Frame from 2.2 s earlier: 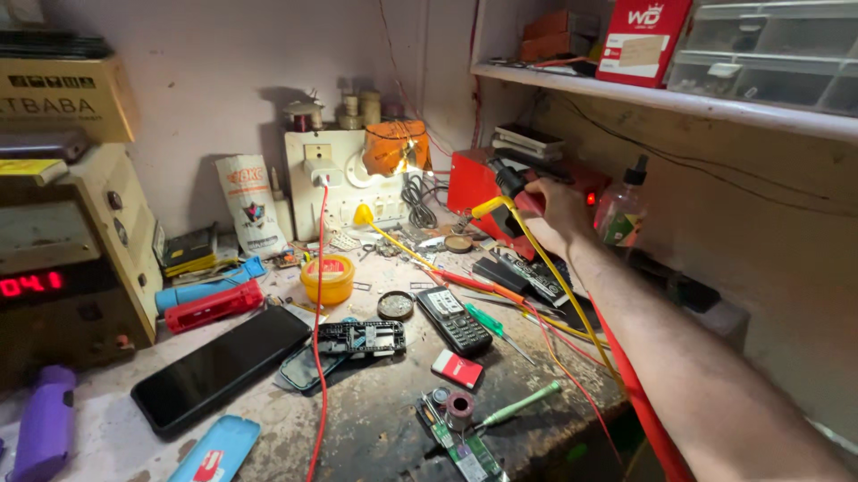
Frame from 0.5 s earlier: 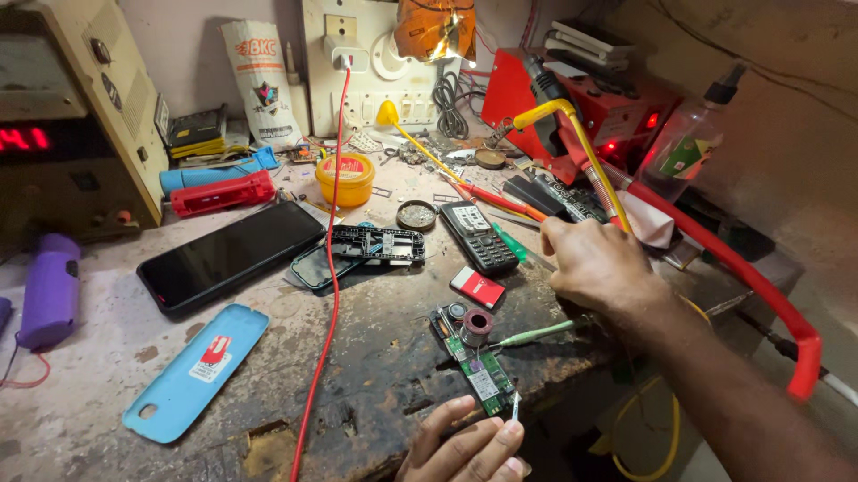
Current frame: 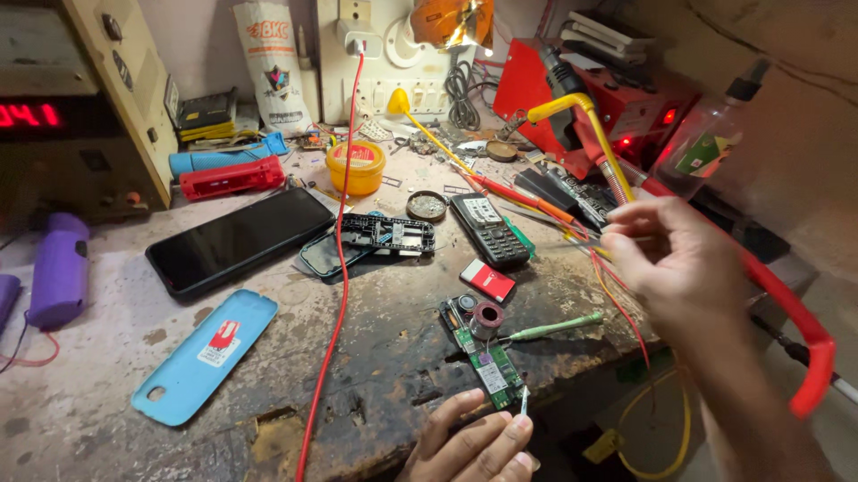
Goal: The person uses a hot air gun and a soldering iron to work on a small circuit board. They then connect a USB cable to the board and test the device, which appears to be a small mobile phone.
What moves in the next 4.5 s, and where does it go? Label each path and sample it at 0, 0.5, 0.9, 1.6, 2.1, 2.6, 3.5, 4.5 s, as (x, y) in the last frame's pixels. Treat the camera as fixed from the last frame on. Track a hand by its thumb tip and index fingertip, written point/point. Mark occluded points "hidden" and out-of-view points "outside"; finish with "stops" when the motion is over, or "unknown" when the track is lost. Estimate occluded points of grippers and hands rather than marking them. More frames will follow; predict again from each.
dark metal tweezers: (590, 244) (586, 336) (588, 345) (614, 340) (601, 345) (596, 337) (598, 338) (591, 292)
right hand: (611, 236)/(617, 221) (642, 324)/(646, 282) (616, 319)/(627, 258) (585, 350)/(592, 337) (566, 355)/(577, 342) (560, 349)/(570, 339) (563, 348)/(575, 340) (607, 263)/(613, 255)

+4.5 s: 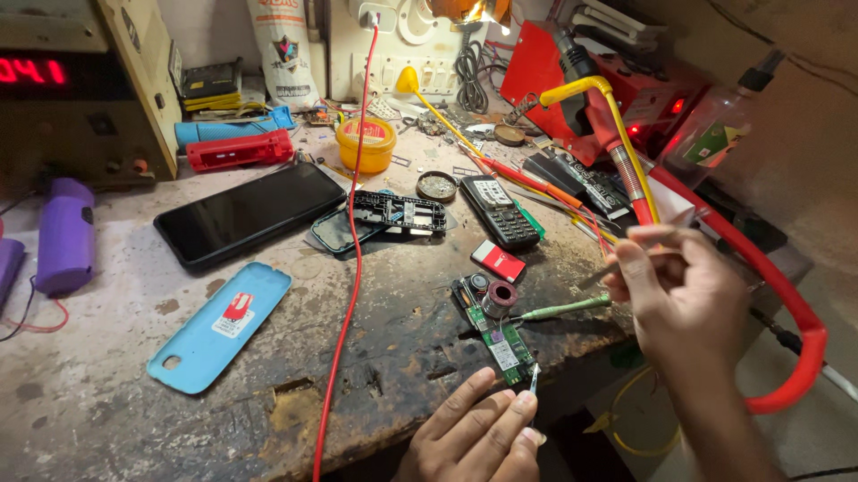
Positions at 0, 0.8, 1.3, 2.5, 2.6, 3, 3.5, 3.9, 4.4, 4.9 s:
dark metal tweezers: (606, 272) hidden hidden (572, 269) stops
right hand: (622, 244)/(628, 237) (544, 258)/(546, 245) (532, 294)/(536, 283) (578, 313)/(586, 300) (577, 314)/(585, 301) (586, 314)/(594, 303) stops

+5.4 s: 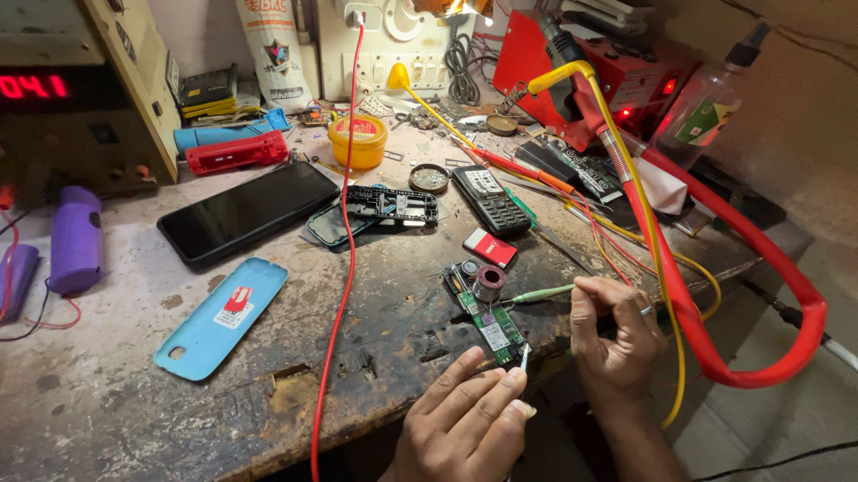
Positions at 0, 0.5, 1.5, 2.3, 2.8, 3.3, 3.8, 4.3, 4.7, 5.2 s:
green circuit board: (485, 317) (485, 317) (485, 317) (485, 317) (486, 306) (476, 301) (464, 288) (456, 216) (431, 223) (403, 245)
maroon solder wire spool: (489, 281) (489, 281) (489, 281) (489, 281) (489, 281) (469, 222) (460, 229) stops
shiny silver tweezers: (524, 359) (526, 360) (592, 355) hidden hidden hidden hidden hidden hidden hidden
left hand: (527, 406)/(509, 409) (528, 408)/(511, 411) (523, 354)/(525, 339) (472, 293)/(463, 247) (459, 304)/(458, 224) (456, 303)/(451, 215) (450, 296)/(440, 206) (462, 240)/(456, 198) (453, 246)/(443, 213) (415, 265)/(403, 230)
right hand: (578, 289)/(586, 280) (579, 290)/(586, 279) (571, 386)/(606, 326) (575, 242)/(574, 223) (514, 285)/(518, 255) (458, 228)/(466, 218) (472, 298)/(479, 258) (455, 255)/(464, 223) (527, 133)/(534, 127) (524, 74)/(531, 76)

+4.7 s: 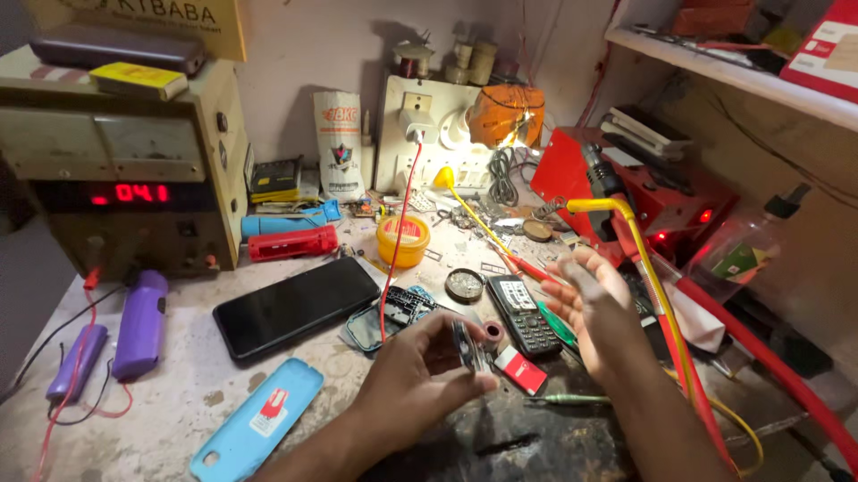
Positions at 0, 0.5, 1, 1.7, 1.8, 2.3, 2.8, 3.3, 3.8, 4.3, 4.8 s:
green circuit board: (471, 351) (438, 354) (448, 372) (427, 362) (427, 362) (429, 350) stops
yellow soldering iron: (587, 205) (584, 188) (578, 259) (559, 268) (563, 268) (610, 359) (597, 430) (593, 420) (590, 461) (574, 465) (567, 468)
left hand: (493, 384)/(483, 342) (452, 394)/(441, 351) (451, 404)/(445, 359) (434, 401)/(420, 355) (436, 403)/(420, 348) (427, 400)/(420, 338) (426, 388)/(421, 337) stops
right hand: (567, 261)/(572, 248) (563, 189)/(569, 190) (555, 249)/(556, 248) (538, 257)/(541, 262) (542, 258)/(545, 263) (620, 338)/(606, 349) (600, 400)/(597, 411) (587, 400)/(587, 406) (584, 443)/(586, 446) (575, 463)/(577, 462) (574, 472)/(574, 466)

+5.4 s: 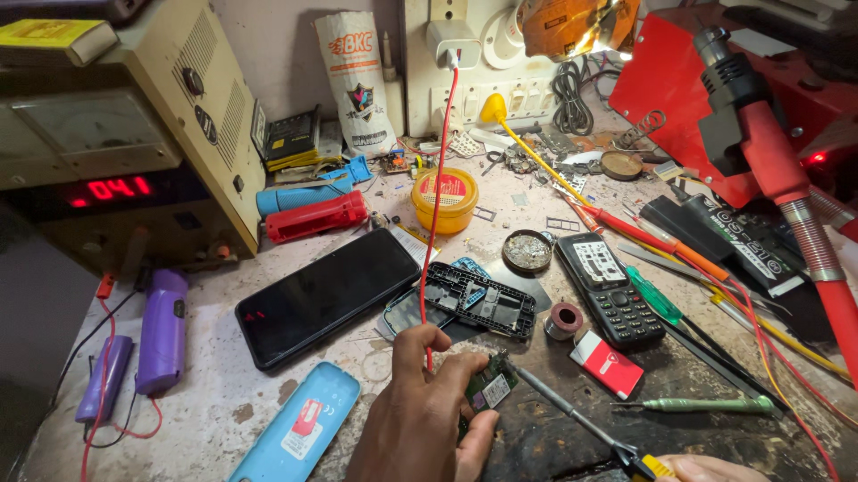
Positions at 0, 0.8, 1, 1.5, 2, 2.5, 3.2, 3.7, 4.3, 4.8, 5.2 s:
green circuit board: (488, 386) (486, 385) (483, 384) (483, 380) (508, 406) (527, 410) (510, 420) (499, 391) (492, 388) (501, 377) (504, 376)
yellow soldering iron: (660, 469) (658, 470) (662, 467) (712, 468) (701, 434) (615, 398) (724, 467) (724, 475) outside outside outside
left hand: (488, 427)/(479, 366) (493, 425)/(466, 336) (494, 432)/(465, 333) (492, 440)/(474, 322) (501, 420)/(480, 329) outside/(511, 345) (517, 450)/(518, 391) (506, 428)/(497, 362) (496, 433)/(496, 354) (491, 420)/(489, 347) (500, 415)/(492, 348)
right hand: (664, 472)/(662, 459) (663, 480)/(656, 459) outside/(660, 459) (685, 460)/(678, 440) (642, 452)/(647, 423) (540, 436)/(580, 397) (683, 461)/(693, 400) (708, 464)/(708, 464) (702, 477)/(700, 468) (706, 477)/(704, 463) (696, 472)/(716, 476)

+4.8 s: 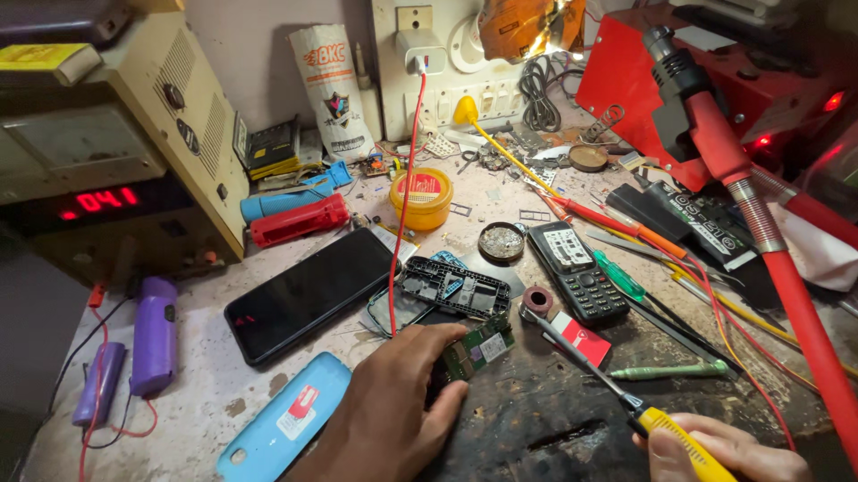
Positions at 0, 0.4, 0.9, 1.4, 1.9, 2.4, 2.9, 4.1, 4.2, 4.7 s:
yellow soldering iron: (684, 446) (676, 453) (656, 445) (646, 442) (644, 440) (645, 438) (686, 445) (695, 464) (693, 461) (669, 455)
left hand: (462, 393)/(458, 327) (471, 389)/(461, 328) (470, 388)/(461, 330) (473, 385)/(461, 329) (471, 387)/(462, 336) (469, 384)/(458, 332) (474, 383)/(460, 335) (476, 388)/(463, 345) stops
right hand: (674, 439)/(673, 427) (662, 433)/(680, 436) (635, 426)/(652, 435) (618, 417)/(623, 423) (618, 424)/(655, 421) (616, 423)/(630, 400) (646, 439)/(666, 400) (654, 430)/(686, 422) (653, 429)/(687, 419) (619, 420)/(658, 424)

